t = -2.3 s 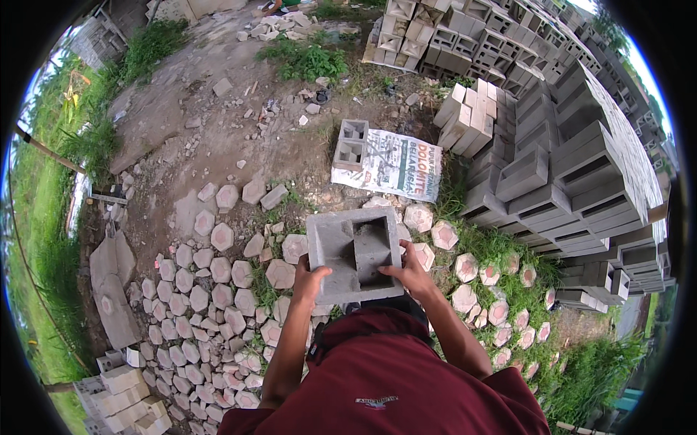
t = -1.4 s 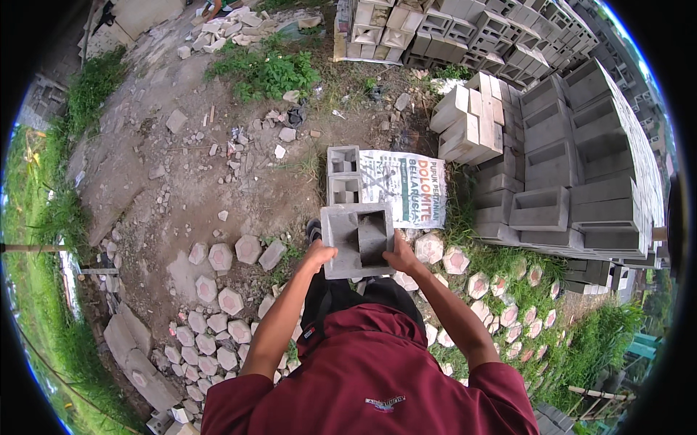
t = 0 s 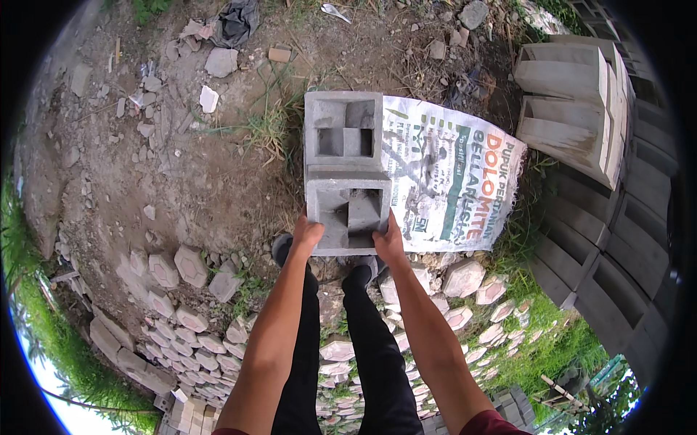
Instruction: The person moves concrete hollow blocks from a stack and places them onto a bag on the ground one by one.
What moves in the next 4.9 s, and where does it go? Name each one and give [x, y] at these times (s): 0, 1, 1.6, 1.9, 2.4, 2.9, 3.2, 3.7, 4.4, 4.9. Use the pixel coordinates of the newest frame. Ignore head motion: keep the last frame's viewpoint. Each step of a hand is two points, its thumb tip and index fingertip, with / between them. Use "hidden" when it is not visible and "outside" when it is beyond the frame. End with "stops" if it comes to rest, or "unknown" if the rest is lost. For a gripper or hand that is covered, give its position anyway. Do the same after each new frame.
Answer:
left hand: [322, 225]/[316, 209] [317, 222]/[312, 202] [309, 202]/[307, 197] unknown
right hand: [379, 234]/[389, 206] [377, 228]/[388, 201] [398, 196]/[390, 195] [399, 191]/[394, 200] [403, 195]/[397, 206] [403, 193]/[397, 206] [400, 192]/[393, 206] [394, 207]/[388, 211] outside outside

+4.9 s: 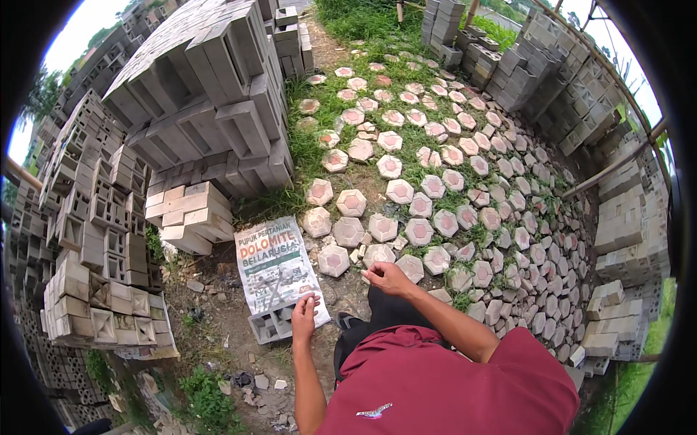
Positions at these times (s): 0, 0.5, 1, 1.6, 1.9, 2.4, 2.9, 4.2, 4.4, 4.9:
left hand: [310, 299]/[314, 295] [402, 211]/[403, 210] [490, 157]/[489, 159] [511, 100]/[510, 104] [511, 82]/[510, 85] [521, 72]/[521, 74] [515, 58]/[515, 60] [509, 53]/[505, 52] stops
right hand: [365, 274]/[370, 278] [452, 218]/[451, 221] [514, 177]/[511, 181] [524, 121]/[523, 124] [529, 112]/[527, 114] [534, 86]/[533, 89] [526, 69]/[525, 70] [519, 62]/[525, 70] [517, 68]/[522, 74] [515, 67]/[518, 69]

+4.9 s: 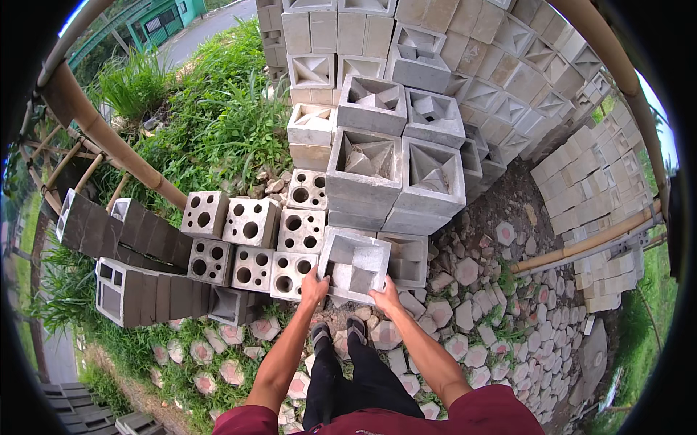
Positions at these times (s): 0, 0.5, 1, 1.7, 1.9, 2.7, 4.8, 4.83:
light gray square hollow concrete block: [354, 266] [382, 320] [446, 355] [492, 432] outside outside hidden hidden
left hand: [321, 275]/[315, 267] [343, 306]/[354, 305] [440, 331]/[433, 328] [516, 409]/[503, 410] [516, 426]/[504, 426] outside unknown
right hand: [366, 290]/[372, 274] [407, 350]/[421, 332] [475, 384]/[458, 372] outside outside outside unknown

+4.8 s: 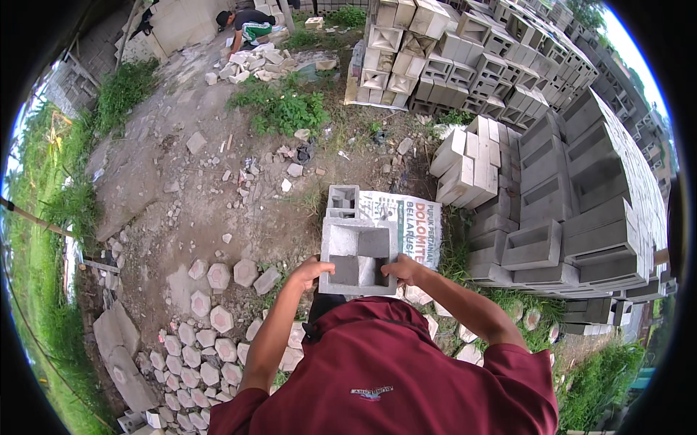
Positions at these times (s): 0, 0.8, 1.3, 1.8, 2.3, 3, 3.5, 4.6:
gray square hollow concrete block: [341, 213] [341, 213] [341, 213] [341, 213] [341, 213] [341, 213] [341, 213] [346, 239]
light gray square hollow concrete block: [358, 257] [343, 186] [347, 173] [342, 191] stops
left hand: [333, 270]/[336, 264] [323, 215]/[328, 213] [336, 190]/[337, 191] [330, 207]/[330, 206] [332, 209]/[332, 206] [332, 209]/[332, 206] [334, 207]/[333, 204] [335, 229]/[330, 220]
right hand: [381, 270]/[382, 271] [363, 208]/[368, 202] [361, 190]/[366, 192] [355, 207]/[364, 204] [357, 211]/[366, 206] [357, 209]/[365, 204] [357, 211]/[365, 204] [358, 230]/[368, 224]

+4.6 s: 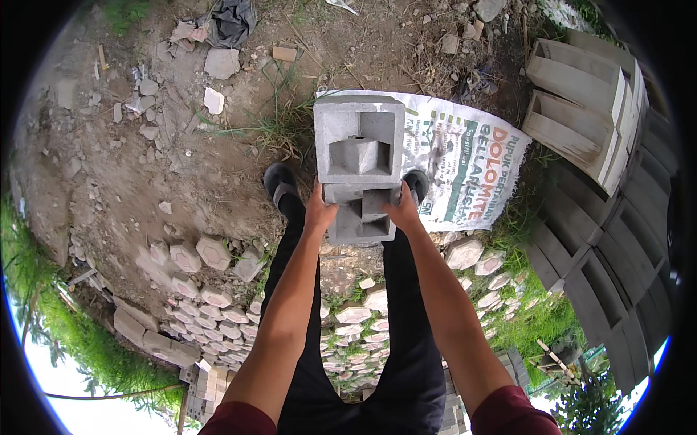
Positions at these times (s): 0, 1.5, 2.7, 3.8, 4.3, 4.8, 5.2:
gray square hollow concrete block: [360, 214] [351, 200] stops
left hand: [336, 205]/[320, 175] outside outside [435, 431]/[434, 429] [446, 428]/[446, 426] [448, 420]/[447, 418] [449, 420]/[448, 418]
right hand: [385, 203]/[402, 179] outside outside outside/[417, 434] [434, 431]/[432, 429] [437, 425]/[436, 423] [440, 422]/[437, 421]

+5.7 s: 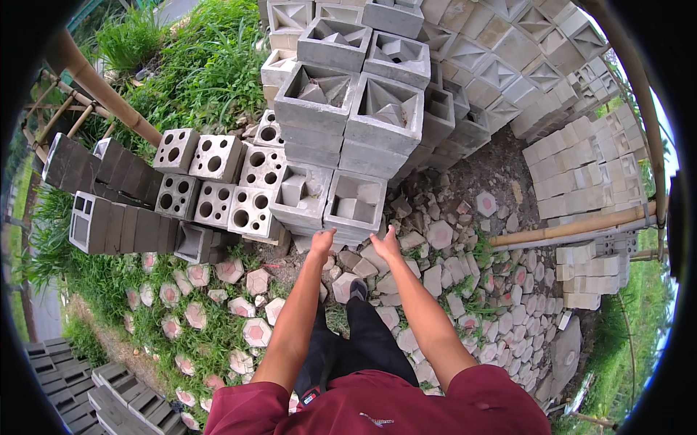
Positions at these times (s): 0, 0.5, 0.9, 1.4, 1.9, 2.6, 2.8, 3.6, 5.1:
gray square hollow concrete block: [355, 202] [361, 203] [364, 223] [352, 279] [319, 366] outside outside outside outside
left hand: [335, 228]/[329, 232] [350, 217]/[337, 221] [322, 230]/[317, 242] [321, 290]/[331, 283] [298, 393]/[300, 374] outside outside outside outside
right hand: [370, 234]/[392, 224] [374, 222]/[389, 209] [384, 239]/[387, 226] [388, 274]/[378, 252] [313, 330]/[309, 321] outside outside outside outside

